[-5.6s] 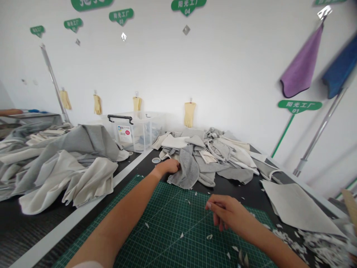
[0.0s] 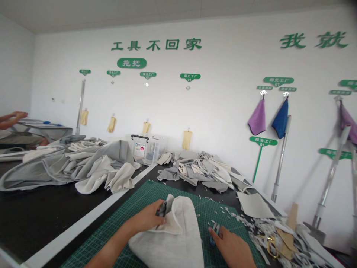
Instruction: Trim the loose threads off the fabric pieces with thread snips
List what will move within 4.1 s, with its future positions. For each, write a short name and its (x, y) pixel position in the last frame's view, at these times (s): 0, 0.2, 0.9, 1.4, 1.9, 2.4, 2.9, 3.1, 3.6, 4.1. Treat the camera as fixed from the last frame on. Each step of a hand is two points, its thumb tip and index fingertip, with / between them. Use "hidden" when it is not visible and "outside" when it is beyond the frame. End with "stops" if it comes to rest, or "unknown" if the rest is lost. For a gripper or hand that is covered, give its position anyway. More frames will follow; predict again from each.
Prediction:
off-white fabric piece: hidden (179, 240) (182, 247) (181, 246) (181, 250) (182, 254) (180, 244) (178, 237) (183, 257) (184, 253)
bunch of gray fabric pieces: hidden (174, 210) outside outside outside outside (214, 266) (212, 259) (215, 261) (217, 263)
blue thread snips: (214, 232) (216, 231) (224, 232) (223, 234) (223, 233) (224, 235) (222, 232) (223, 232) (216, 234) (217, 230)
right hand: (213, 229)/(219, 240) (213, 228)/(220, 237) (226, 232)/(228, 242) (225, 229)/(228, 244) (227, 229)/(229, 245) (225, 230)/(228, 246) (225, 230)/(227, 242) (223, 230)/(222, 234) (209, 232)/(219, 244) (209, 231)/(219, 241)

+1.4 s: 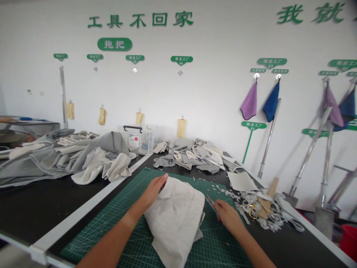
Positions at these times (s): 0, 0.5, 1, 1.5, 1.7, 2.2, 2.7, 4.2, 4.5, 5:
off-white fabric piece: (176, 218) (176, 221) (177, 224) (175, 217) (174, 211) (178, 226) (179, 223) hidden (215, 197) (200, 208)
bunch of gray fabric pieces: (198, 233) (198, 231) (201, 234) (199, 230) (197, 225) (199, 229) (201, 230) (131, 180) (129, 182) (129, 182)
blue thread snips: (213, 206) (213, 205) (213, 206) (212, 204) (212, 204) (206, 206) (207, 203) hidden (235, 160) (227, 167)
left hand: (167, 175)/(168, 183) (169, 198)/(164, 193) (173, 200)/(173, 190) (168, 181)/(167, 177) (166, 175)/(165, 171) (182, 196)/(183, 189) (179, 192)/(176, 189) (122, 180)/(115, 175) (147, 177)/(147, 173) (177, 187)/(181, 188)
right hand: (215, 202)/(217, 213) (216, 202)/(218, 214) (214, 203)/(217, 214) (215, 202)/(216, 212) (212, 202)/(212, 206) (200, 205)/(209, 214) (200, 204)/(209, 211) unknown

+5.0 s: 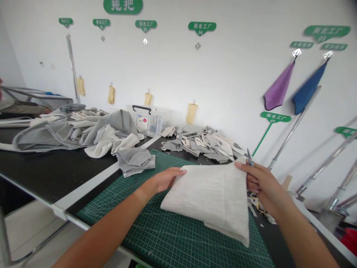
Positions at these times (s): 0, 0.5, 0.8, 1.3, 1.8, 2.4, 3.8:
off-white fabric piece: (211, 197) (202, 203) (189, 167) (161, 147) (177, 190) (177, 193) (198, 202)
blue thread snips: (250, 160) (230, 186) (229, 186) (227, 187) (225, 188) (226, 192) (234, 190)
left hand: (186, 173)/(190, 174) (185, 171)/(180, 176) (176, 128)/(177, 129) (207, 139)/(212, 136) (216, 199)/(212, 201) (199, 210)/(200, 210) (184, 168)/(182, 165)
right hand: (236, 164)/(249, 173) (223, 188)/(232, 195) (230, 184)/(228, 187) (226, 184)/(225, 187) (220, 187)/(220, 193) (221, 195)/(223, 201) (231, 193)/(235, 203)

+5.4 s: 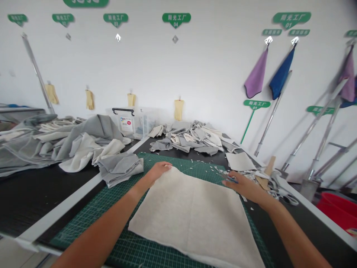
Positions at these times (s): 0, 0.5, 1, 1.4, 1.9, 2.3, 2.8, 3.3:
off-white fabric piece: (192, 216) (188, 213) (188, 219) stops
blue thread snips: (230, 178) (181, 165) (182, 173) (180, 174) (179, 173) stops
left hand: (173, 166)/(172, 167) (169, 167)/(169, 170) (173, 168)/(172, 175) (175, 171)/(176, 172) (175, 171)/(176, 173) stops
right hand: (224, 181)/(227, 180) (183, 167)/(185, 173) (185, 170)/(182, 177) (183, 172)/(182, 179) (181, 174)/(182, 181) stops

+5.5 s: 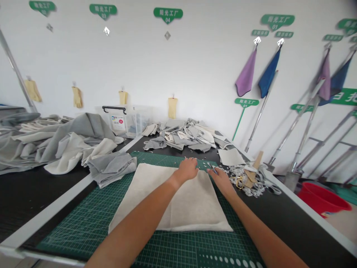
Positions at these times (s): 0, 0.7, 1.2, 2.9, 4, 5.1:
blue thread snips: (214, 170) (210, 172) (210, 172) (206, 171) (207, 172) (209, 172)
left hand: (198, 169)/(197, 166) (203, 173)/(204, 173) (202, 171)/(203, 171) (203, 169)/(204, 172) (202, 170)/(204, 172) (197, 160)/(199, 160)
right hand: (209, 170)/(210, 174) (207, 173)/(206, 175) (207, 171)/(206, 174) (208, 170)/(207, 177) (205, 171)/(207, 178) (203, 173)/(203, 178)

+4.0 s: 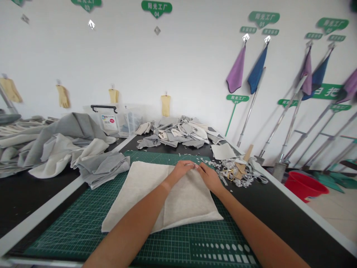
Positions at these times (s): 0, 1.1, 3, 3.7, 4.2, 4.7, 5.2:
off-white fabric piece: (166, 196) (165, 195) (171, 199) (182, 210) (180, 215) stops
blue thread snips: (199, 167) (201, 167) (202, 155) (203, 163) (203, 163) (199, 165) (196, 165)
left hand: (195, 165)/(197, 167) (190, 155)/(192, 156) (153, 155)/(156, 151) (194, 164)/(194, 163) stops
right hand: (198, 166)/(200, 172) (195, 168)/(196, 173) (198, 157)/(203, 164) (198, 163)/(201, 168) (198, 164)/(198, 167) (197, 165)/(199, 172) (197, 165)/(198, 172)

